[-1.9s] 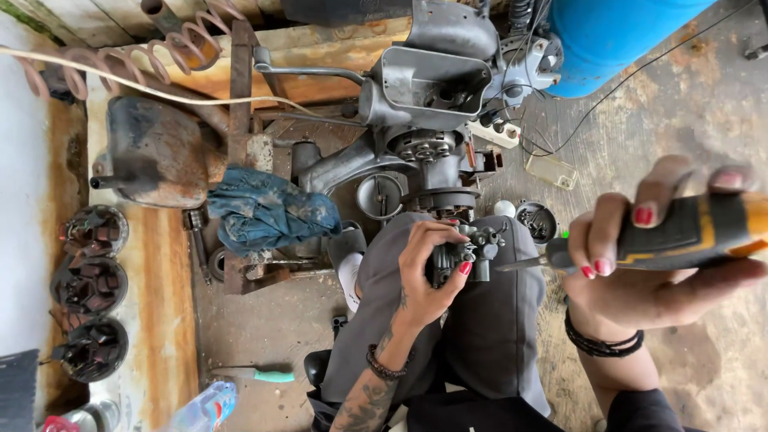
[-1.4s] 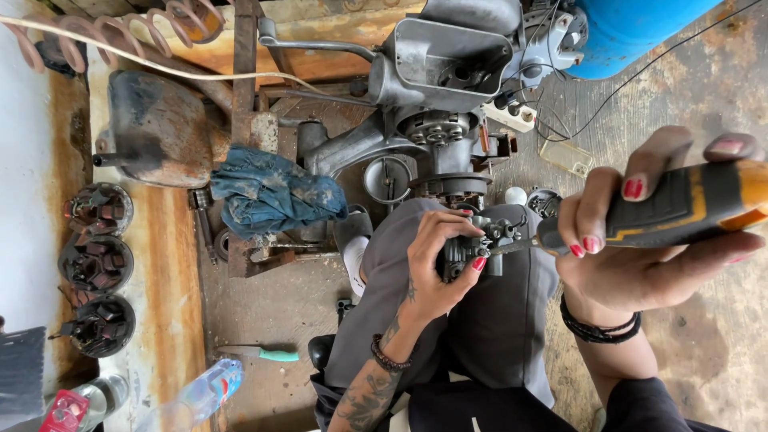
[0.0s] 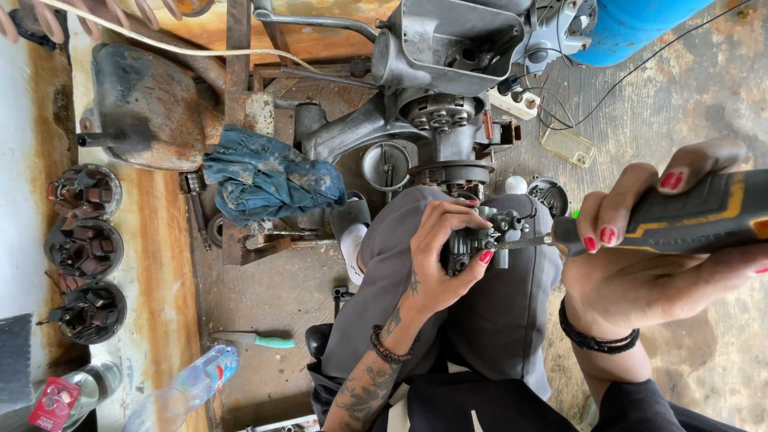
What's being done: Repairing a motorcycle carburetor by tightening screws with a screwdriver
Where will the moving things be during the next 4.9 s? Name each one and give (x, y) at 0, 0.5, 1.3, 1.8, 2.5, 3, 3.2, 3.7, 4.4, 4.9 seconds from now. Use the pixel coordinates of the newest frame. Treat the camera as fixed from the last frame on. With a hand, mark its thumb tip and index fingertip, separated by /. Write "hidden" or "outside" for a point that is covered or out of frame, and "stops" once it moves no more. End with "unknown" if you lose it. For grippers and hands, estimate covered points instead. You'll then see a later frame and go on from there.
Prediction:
black and orange screwdriver: (666, 218) (664, 221) (658, 229) (659, 237) (654, 247) (648, 277) (648, 264) (654, 251) (645, 250) (631, 246)
right hand: (761, 257)/(685, 187) (753, 259)/(694, 178) (749, 280)/(676, 194) (722, 268)/(702, 197) (752, 290)/(749, 238) (666, 329)/(720, 275) (746, 304)/(712, 263) (736, 279)/(716, 258) (753, 291)/(703, 243) (686, 274)/(701, 231)

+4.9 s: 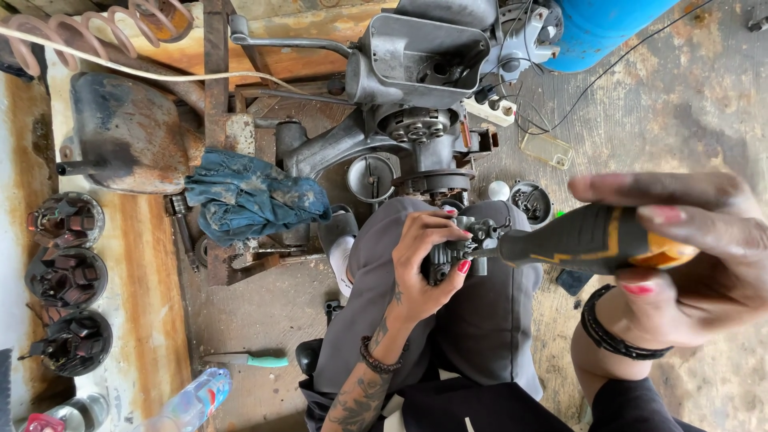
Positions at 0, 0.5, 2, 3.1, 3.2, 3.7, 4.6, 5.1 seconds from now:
gray metal carburetor: (463, 247) (465, 250) (467, 247) (470, 245) (471, 246) (473, 245) stops
black and orange screwdriver: (588, 239) (606, 270) (600, 276) (608, 292) (612, 289) (606, 272) (605, 262) (619, 289)
left hand: (466, 255)/(465, 238) (469, 260)/(468, 241) (472, 255)/(470, 238) (475, 254)/(474, 236) (474, 254)/(474, 236) (478, 254)/(474, 238) stops
right hand: (639, 263)/(647, 222) (570, 302)/(639, 264) (600, 311)/(639, 272) (663, 350)/(667, 303) (733, 366)/(673, 309) (693, 311)/(630, 265) (640, 297)/(660, 244) (599, 316)/(675, 275)

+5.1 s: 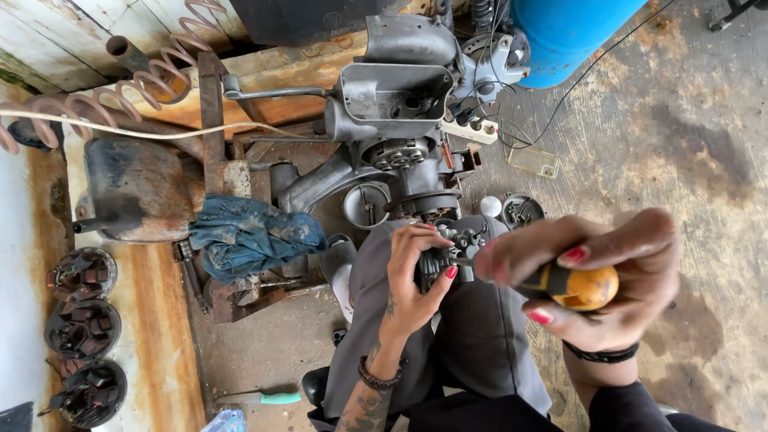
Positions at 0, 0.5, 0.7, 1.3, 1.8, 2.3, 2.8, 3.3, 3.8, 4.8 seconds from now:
black and orange screwdriver: (546, 280) (549, 267) (534, 265) (562, 265) (560, 262) (542, 256) (537, 241) (540, 258) (552, 247) (546, 265)
left hand: (453, 265)/(448, 248) (453, 266)/(449, 249) (451, 267)/(448, 250) (447, 266)/(451, 245) (444, 257)/(453, 243) (439, 253)/(452, 240) (439, 258)/(451, 244) (459, 267)/(450, 251) stops
right hand: (535, 306)/(586, 262) (568, 292)/(603, 240) (567, 296)/(570, 248) (559, 287)/(602, 249) (581, 294)/(600, 233) (578, 291)/(570, 229) (569, 255)/(584, 206) (564, 274)/(588, 239) (563, 267)/(608, 221) (566, 319)/(583, 243)

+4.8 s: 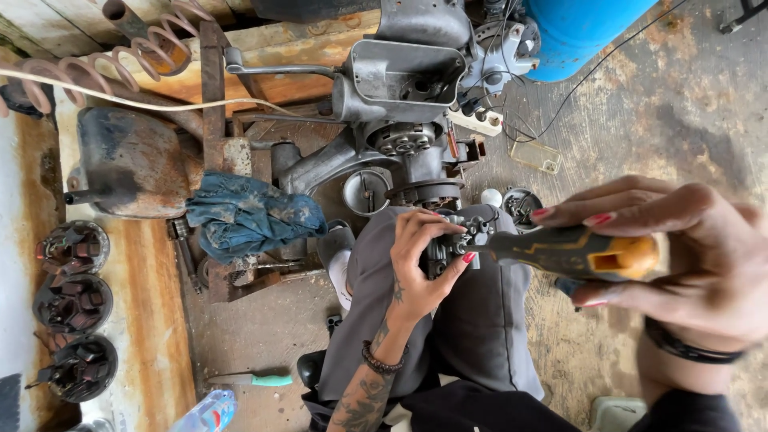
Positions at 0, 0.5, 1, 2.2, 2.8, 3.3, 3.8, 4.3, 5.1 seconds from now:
black and orange screwdriver: (566, 252) (592, 258) (594, 261) (596, 255) (593, 265) (597, 274) (595, 270) (598, 266) (566, 232)
right hand: (583, 308)/(609, 230) (597, 314)/(600, 235) (591, 298)/(592, 231) (585, 295)/(591, 235) (587, 300)/(586, 244) (593, 305)/(591, 254) (587, 307)/(586, 257) (579, 292)/(596, 251) (589, 261)/(592, 263)

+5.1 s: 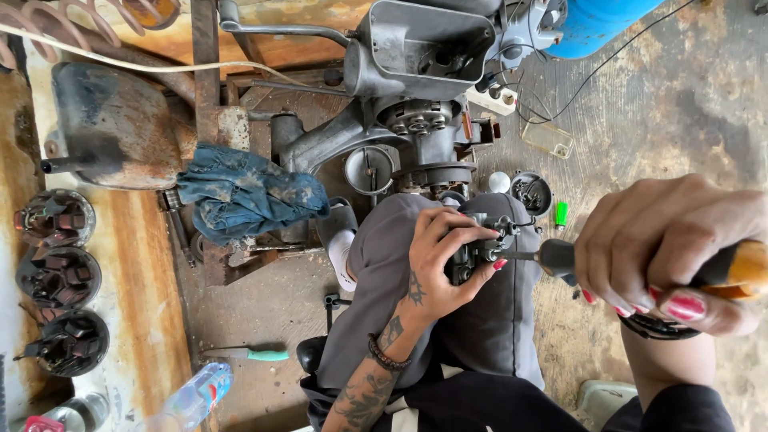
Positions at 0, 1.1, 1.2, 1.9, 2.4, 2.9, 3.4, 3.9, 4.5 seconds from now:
gray metal carburetor: (480, 246) (482, 242) (482, 242) (483, 246) (483, 248) (482, 253) (481, 253) (478, 261) (469, 228)
black and orange screwdriver: (642, 264) (636, 265) (638, 252) (622, 256) (622, 255) (635, 255) (661, 281) (686, 261) (561, 294)
left hand: (503, 257)/(495, 235) (498, 249)/(492, 229) (496, 247)/(492, 231) (481, 251)/(493, 238) (481, 251)/(493, 238) (483, 260)/(494, 245) (494, 268)/(486, 244) (473, 314)/(487, 226) (467, 254)/(461, 182)
right hand: (675, 306)/(671, 302) (668, 285)/(666, 316) (670, 272)/(670, 295) (657, 279)/(661, 295) (618, 279)/(644, 292) (639, 262)/(659, 270) outside/(751, 328) (758, 250)/(752, 245) (594, 289)/(580, 294)

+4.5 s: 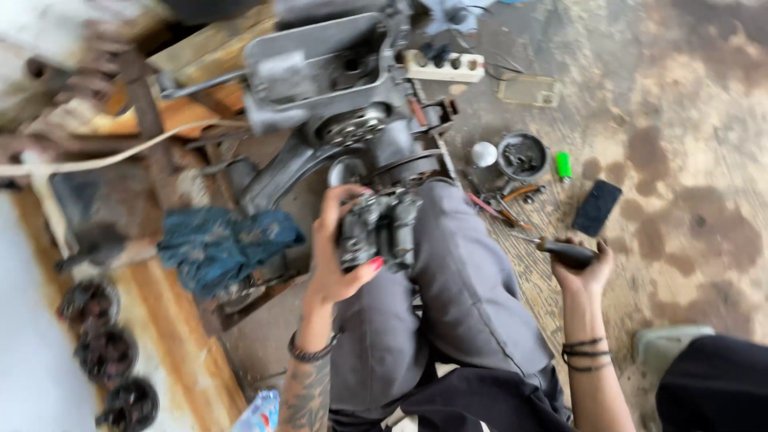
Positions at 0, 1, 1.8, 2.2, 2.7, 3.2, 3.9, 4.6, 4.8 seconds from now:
gray metal carburetor: (379, 230) (380, 253) (391, 214) (424, 209) (388, 264) (380, 273) (369, 281) (375, 245) (378, 243)
black and orange screwdriver: (564, 251) (541, 165) (553, 163) (590, 201) (568, 231) (474, 247) (518, 205) (528, 209) (527, 210)
small metal banjo fitting: hidden hidden hidden (574, 178) (522, 230) (422, 257) (471, 217) (477, 210) (476, 208)
left hand: (378, 258)/(363, 187) (358, 248)/(360, 253) (369, 200)/(377, 219) (416, 200)/(414, 191) (395, 268)/(386, 230) (371, 284)/(345, 245) (379, 302)/(351, 274) (360, 223)/(363, 180) (371, 232)/(362, 171)
right hand: (596, 237)/(585, 245) (534, 164)/(545, 168) (541, 162)/(551, 159) (578, 180)/(583, 172) (530, 233)/(540, 219) (431, 268)/(434, 249) (477, 222)/(482, 193) (484, 217)/(498, 199) (482, 215)/(499, 199)

